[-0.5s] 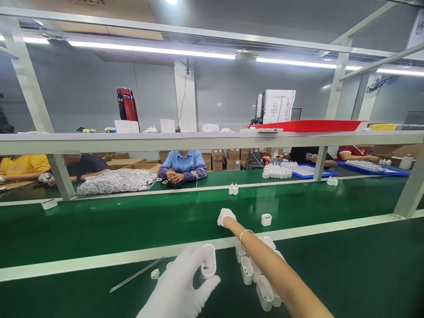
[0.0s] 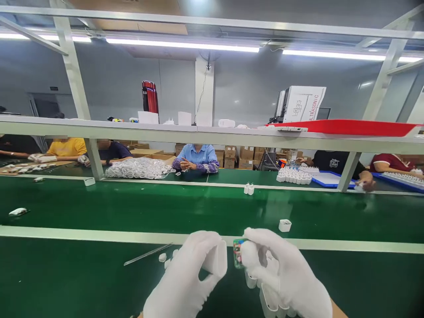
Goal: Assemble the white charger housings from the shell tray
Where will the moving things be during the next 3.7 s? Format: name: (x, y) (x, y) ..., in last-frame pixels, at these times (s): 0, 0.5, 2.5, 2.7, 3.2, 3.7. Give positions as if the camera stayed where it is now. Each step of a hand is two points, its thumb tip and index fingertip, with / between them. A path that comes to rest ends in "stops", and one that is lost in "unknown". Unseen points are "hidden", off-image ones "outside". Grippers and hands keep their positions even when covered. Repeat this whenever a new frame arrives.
white charger housing: (217, 259) (221, 274) (235, 315) outside outside outside
circuit board with white pad: (244, 254) (244, 272) hidden hidden outside outside
left hand: (213, 263)/(223, 244) (215, 277)/(230, 254) (248, 313)/(246, 286) outside/(253, 294) outside/(226, 253) outside/(228, 254)
right hand: (251, 264)/(243, 237) (253, 286)/(248, 289) (238, 299)/(230, 275) outside/(216, 281) (246, 305)/(235, 309) (247, 316)/(230, 309)

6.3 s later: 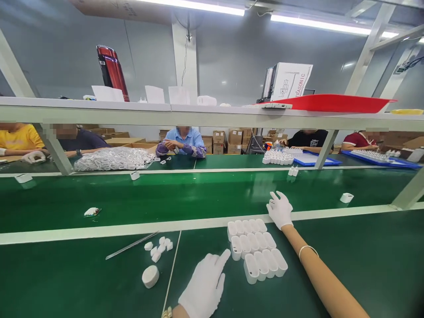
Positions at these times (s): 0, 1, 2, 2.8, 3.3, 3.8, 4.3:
white charger housing: (236, 248) (236, 248) (230, 257) (232, 268) (230, 281) (230, 285) (221, 293)
left hand: (218, 276)/(226, 254) (219, 274)/(229, 266) (223, 274)/(231, 269) (224, 274)/(228, 279) (228, 296)/(234, 288) (223, 286)/(238, 275) (221, 290)/(222, 280)
right hand: (267, 203)/(270, 195) (258, 213)/(261, 210) stops

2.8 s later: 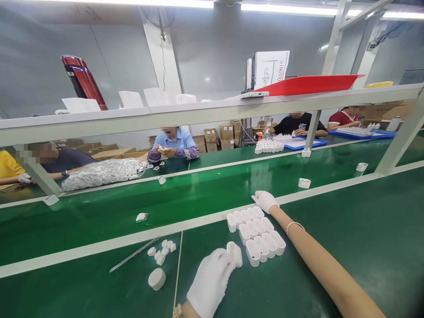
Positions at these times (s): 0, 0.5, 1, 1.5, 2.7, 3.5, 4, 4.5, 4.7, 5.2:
white charger housing: (235, 254) (235, 266) (234, 270) (228, 279) hidden hidden (216, 259) (218, 261) stops
circuit board with white pad: (142, 216) (142, 216) (142, 216) (142, 216) (102, 237) (62, 257) (195, 252) (200, 251) (200, 253) (198, 255)
left hand: (228, 262)/(233, 265) (234, 280)/(239, 272) (228, 272)/(241, 259) (228, 276)/(228, 268) unknown
right hand: (254, 198)/(256, 195) (254, 199)/(256, 196) (254, 199)/(256, 196) (255, 201)/(257, 197) (174, 211)/(176, 206) (211, 219)/(206, 207) (228, 265)/(222, 258) (229, 267)/(222, 263) stops

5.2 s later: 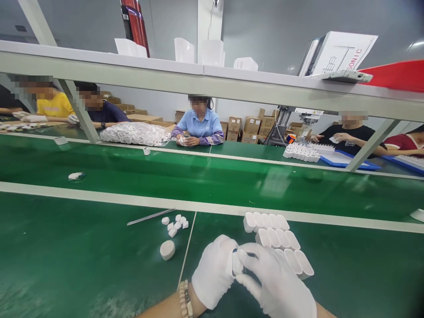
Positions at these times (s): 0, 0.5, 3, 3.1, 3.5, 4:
white charger housing: (234, 262) (235, 270) (239, 268) (248, 254) hidden hidden
left hand: (236, 255)/(233, 261) (245, 269)/(241, 272) (246, 284)/(250, 258) (240, 282)/(245, 247) (241, 284)/(244, 254) (242, 275)/(245, 259)
right hand: (245, 268)/(240, 265) (241, 265)/(232, 258) (237, 276)/(234, 272) (249, 257)/(248, 259) (281, 206)/(279, 202) (285, 205)/(285, 199)

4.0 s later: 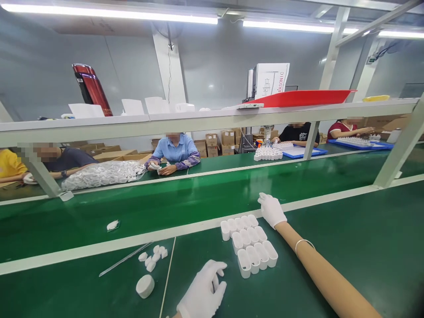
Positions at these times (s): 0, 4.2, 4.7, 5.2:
white charger housing: (225, 231) hidden hidden (186, 235)
circuit board with white pad: (113, 225) (113, 225) (132, 226) (152, 228)
right hand: (253, 206)/(253, 199) (222, 209)/(223, 207) unknown

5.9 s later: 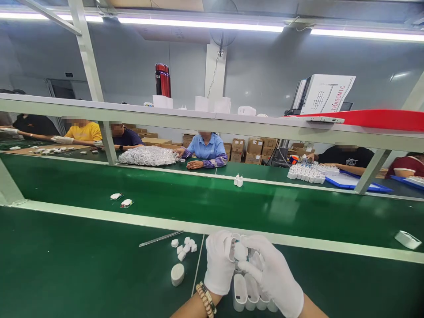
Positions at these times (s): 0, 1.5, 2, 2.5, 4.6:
white charger housing: (231, 249) (232, 251) (233, 252) (233, 253) (264, 311)
circuit board with white pad: (240, 252) (239, 253) (238, 254) (238, 254) (263, 309)
right hand: (243, 263)/(239, 250) (241, 262)/(236, 261) (240, 262)/(236, 263) (240, 263)/(234, 258) (274, 305)/(267, 295)

